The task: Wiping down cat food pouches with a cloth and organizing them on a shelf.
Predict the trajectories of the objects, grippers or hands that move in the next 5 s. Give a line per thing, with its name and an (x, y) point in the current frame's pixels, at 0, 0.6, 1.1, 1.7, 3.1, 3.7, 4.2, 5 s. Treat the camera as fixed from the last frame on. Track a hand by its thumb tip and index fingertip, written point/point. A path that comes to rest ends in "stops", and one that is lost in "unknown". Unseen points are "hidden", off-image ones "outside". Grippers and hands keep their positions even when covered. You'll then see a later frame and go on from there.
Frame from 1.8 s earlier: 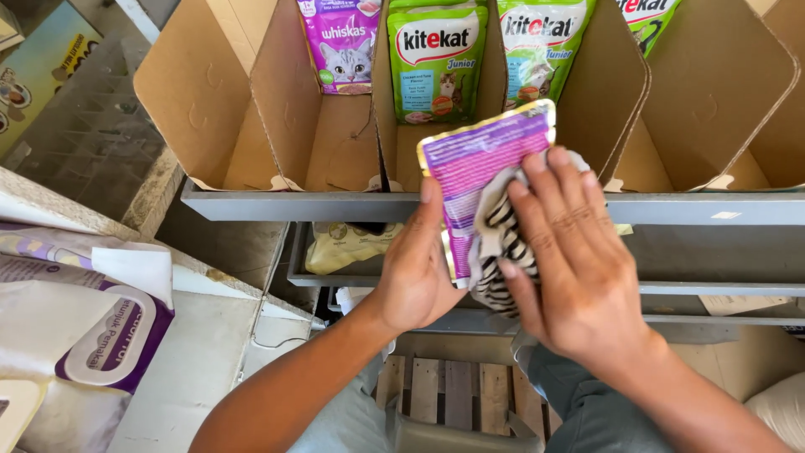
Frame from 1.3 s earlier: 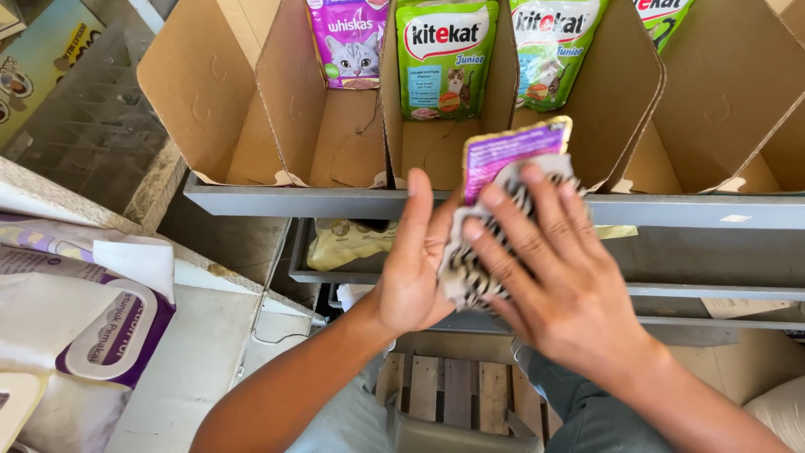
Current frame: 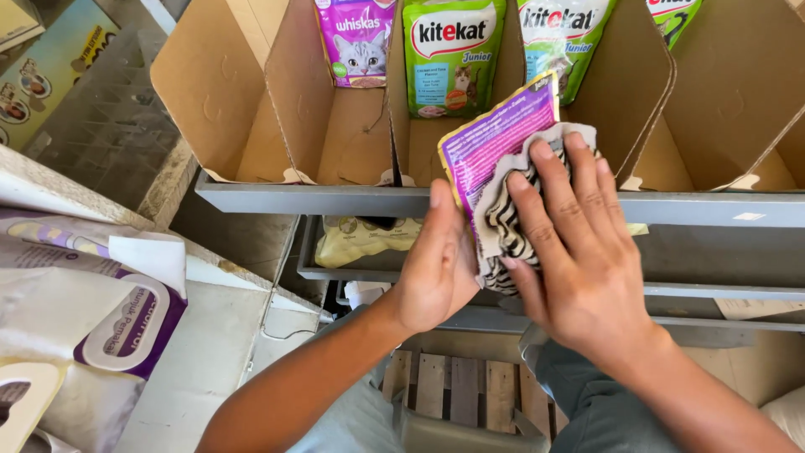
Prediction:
purple Whiskas pouch: (506, 157) (491, 157) (494, 164) (495, 168) (452, 149) (458, 149) (445, 143) (446, 148)
black and white striped cloth: (526, 211) (520, 218) (514, 248) (491, 249) (532, 242) (504, 246) (494, 259) (525, 229)
left hand: (441, 185)/(524, 149) (446, 186)/(502, 148) (446, 191)/(510, 158) (411, 183)/(506, 153) (416, 171)/(480, 123) (418, 166)/(490, 112) (397, 164)/(462, 111) (409, 166)/(474, 114)
right hand: (501, 256)/(513, 176) (499, 269)/(496, 193) (500, 281)/(507, 200) (474, 298)/(464, 226) (521, 279)/(524, 203) (505, 293)/(489, 226) (485, 309)/(467, 250) (524, 270)/(516, 196)

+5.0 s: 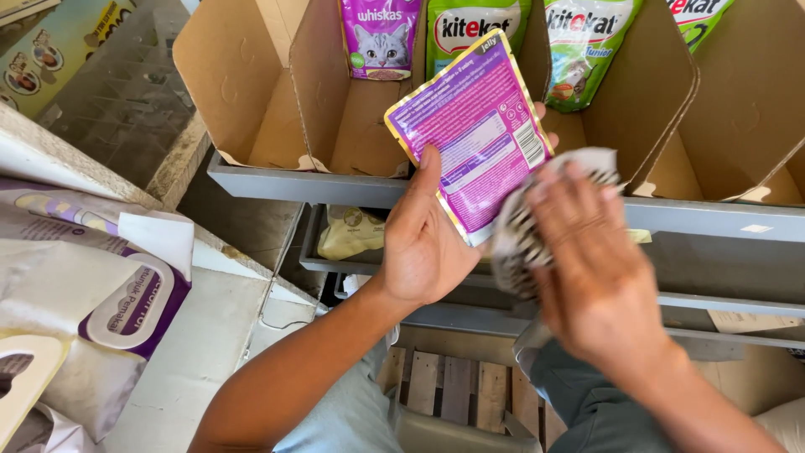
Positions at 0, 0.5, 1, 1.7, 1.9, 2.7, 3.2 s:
purple Whiskas pouch: (470, 136) (527, 143) (564, 176) (573, 183) (549, 164) (538, 169) (511, 253)
black and white striped cloth: (543, 224) (545, 210) (550, 201) (556, 208) (555, 225) (667, 209) (591, 178)
left hand: (433, 152)/(501, 103) (438, 171)/(544, 162) (457, 186)/(547, 167) (468, 187)/(574, 180) (454, 182)/(584, 160) (492, 182)/(528, 128) (485, 191)/(557, 168)
right hand: (539, 266)/(539, 189) (518, 267)/(515, 196) (506, 249)/(516, 167) (531, 268)/(522, 181) (498, 286)/(581, 148) (650, 260)/(766, 158) (501, 230)/(528, 148)

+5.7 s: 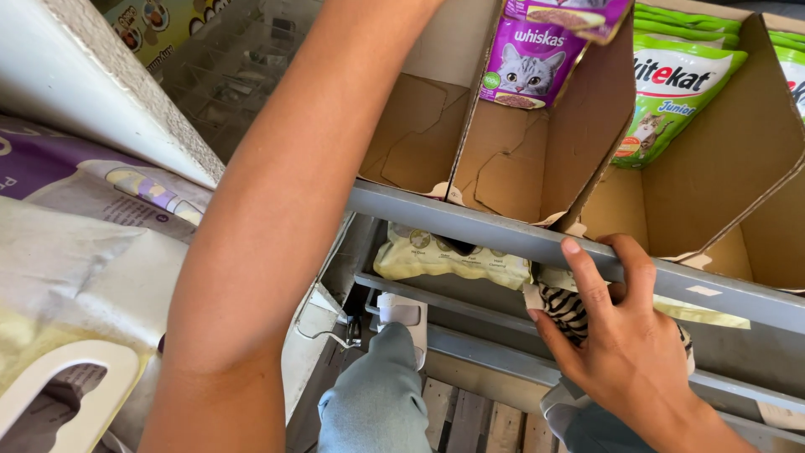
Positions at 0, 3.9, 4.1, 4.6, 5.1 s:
black and white striped cloth: (585, 317) (548, 323) (519, 339) (558, 351) (577, 363)
right hand: (543, 312)/(576, 237) (506, 328)/(514, 262) (469, 347)/(469, 286) (464, 345)/(477, 338) (490, 340)/(499, 331)

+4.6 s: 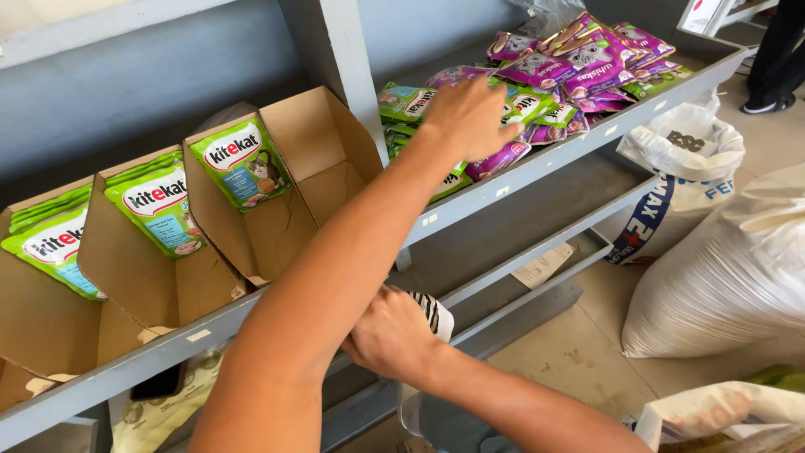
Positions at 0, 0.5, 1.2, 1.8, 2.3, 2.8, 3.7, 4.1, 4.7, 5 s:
black and white striped cloth: (421, 315) (443, 323) (531, 307) (654, 281) (548, 227) (569, 218) (585, 236) (545, 241) (551, 243) (567, 236)
green Kitekat pouch: (528, 106) (560, 112) (565, 244) (599, 161) (716, 141) (686, 148) (682, 158) (667, 167) (662, 181) (672, 194)
left hand: (517, 126)/(488, 107) (522, 137)/(530, 134) (487, 184)/(485, 181) (434, 150)/(530, 119) (488, 183)/(552, 182) (465, 185)/(566, 170) (457, 191)/(565, 187) (441, 195)/(541, 192) (445, 210)/(553, 222) (447, 213)/(560, 214)
right hand: (341, 324)/(352, 316) (368, 317)/(376, 308) (521, 258)/(510, 276) (676, 249)/(708, 222) (499, 279)/(532, 215) (526, 262)/(552, 206) (551, 276)/(557, 253) (512, 293)/(507, 248) (509, 293)/(525, 222) (522, 290)/(550, 209)

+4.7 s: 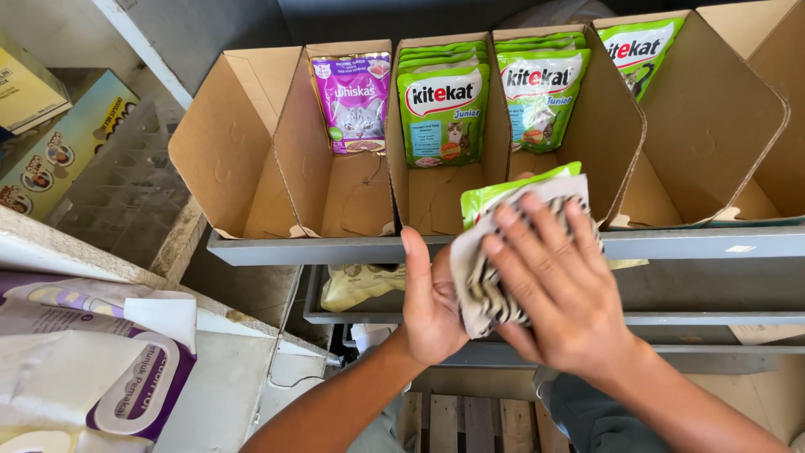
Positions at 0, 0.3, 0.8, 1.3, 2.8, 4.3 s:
black and white striped cloth: (516, 258) (528, 250) (511, 263) (539, 246) (540, 254) (525, 272)
green Kitekat pouch: (522, 229) (526, 242) (530, 246) (526, 250) (524, 253) (520, 243)
left hand: (409, 237)/(514, 236) (411, 240)/(519, 228) (424, 243)/(513, 218) (419, 242)/(524, 219) (435, 229)/(524, 214) (443, 224)/(517, 202)
right hand: (483, 313)/(486, 241) (494, 309)/(506, 226) (486, 316)/(483, 240) (501, 294)/(514, 217) (508, 295)/(521, 214) (511, 309)/(505, 235)

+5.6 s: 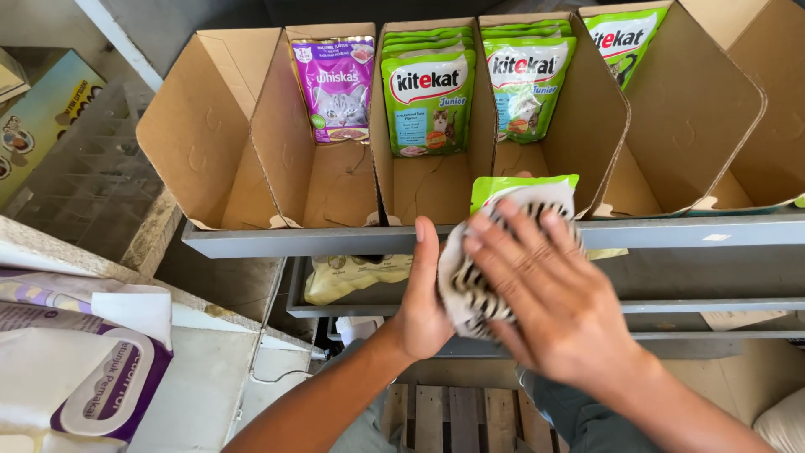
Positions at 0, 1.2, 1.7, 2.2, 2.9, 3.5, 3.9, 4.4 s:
black and white striped cloth: (501, 262) (493, 265) (533, 256) (519, 255) (523, 257) (512, 259) stops
green Kitekat pouch: (518, 239) (505, 228) (482, 220) (482, 213) (495, 220) (525, 226) (516, 222) (502, 214)
left hand: (419, 226)/(512, 212) (406, 219)/(499, 200) (431, 217)/(489, 195) (430, 212)/(485, 193) (422, 218)/(496, 202) (410, 226)/(508, 197) (405, 228)/(497, 192) (397, 230)/(485, 192)
right hand: (489, 310)/(478, 233) (489, 308)/(479, 233) (507, 302)/(508, 219) (510, 302)/(505, 224) (500, 306)/(505, 226) (490, 314)/(482, 240) (495, 307)/(488, 230) (484, 318)/(481, 242)

